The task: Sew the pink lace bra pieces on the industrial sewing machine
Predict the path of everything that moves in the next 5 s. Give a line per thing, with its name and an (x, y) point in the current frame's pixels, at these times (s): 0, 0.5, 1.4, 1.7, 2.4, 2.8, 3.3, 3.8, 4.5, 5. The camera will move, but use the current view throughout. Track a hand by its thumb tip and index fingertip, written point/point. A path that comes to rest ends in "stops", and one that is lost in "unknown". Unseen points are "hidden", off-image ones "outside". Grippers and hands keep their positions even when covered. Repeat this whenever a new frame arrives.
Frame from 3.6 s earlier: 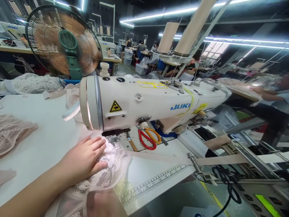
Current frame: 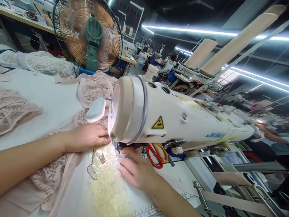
pink lace bra: (68, 151) (63, 159) (87, 188) (88, 187) (88, 183) (90, 182) (89, 177) (95, 172) (96, 163) (96, 156)
right hand: (119, 166)/(120, 163) (120, 168)/(121, 167) (107, 185)/(111, 196) (109, 188)/(108, 166) (112, 185)/(109, 165) (115, 181)/(110, 168) (111, 177)/(110, 158) (123, 187)/(116, 178) (122, 180)/(111, 154) (122, 183)/(112, 150)

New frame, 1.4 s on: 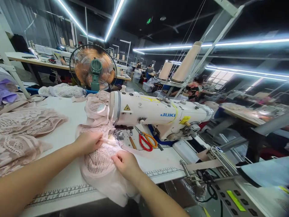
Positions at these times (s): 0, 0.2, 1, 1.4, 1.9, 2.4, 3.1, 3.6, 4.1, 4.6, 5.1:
pink lace bra: (100, 158) (101, 161) (100, 160) (101, 159) (101, 157) (104, 153) (105, 149) (105, 145) (105, 142) (103, 139) (104, 133)
left hand: (102, 141)/(97, 142) (102, 144)/(106, 141) (108, 145)/(112, 145) (110, 144)/(114, 141) (110, 141)/(113, 139) (102, 163)/(108, 149) (94, 152)/(102, 134) (96, 141)/(102, 127) (97, 133)/(104, 126) (112, 182)/(116, 170) (108, 164)/(114, 158)
right hand: (112, 157)/(115, 164) (114, 161)/(112, 150) (116, 159)/(113, 150) (117, 156)/(114, 152) (115, 154)/(113, 146) (123, 162)/(119, 158) (123, 158)/(115, 144) (123, 161)/(115, 141) (125, 162)/(116, 144) (134, 176)/(127, 175) (130, 166)/(127, 167)

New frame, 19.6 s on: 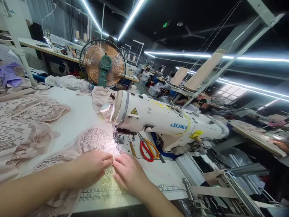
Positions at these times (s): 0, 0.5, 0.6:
pink lace bra: (77, 157) (78, 151) (79, 149)
left hand: (102, 170)/(110, 168) (105, 166)/(113, 163) (105, 161)/(111, 161)

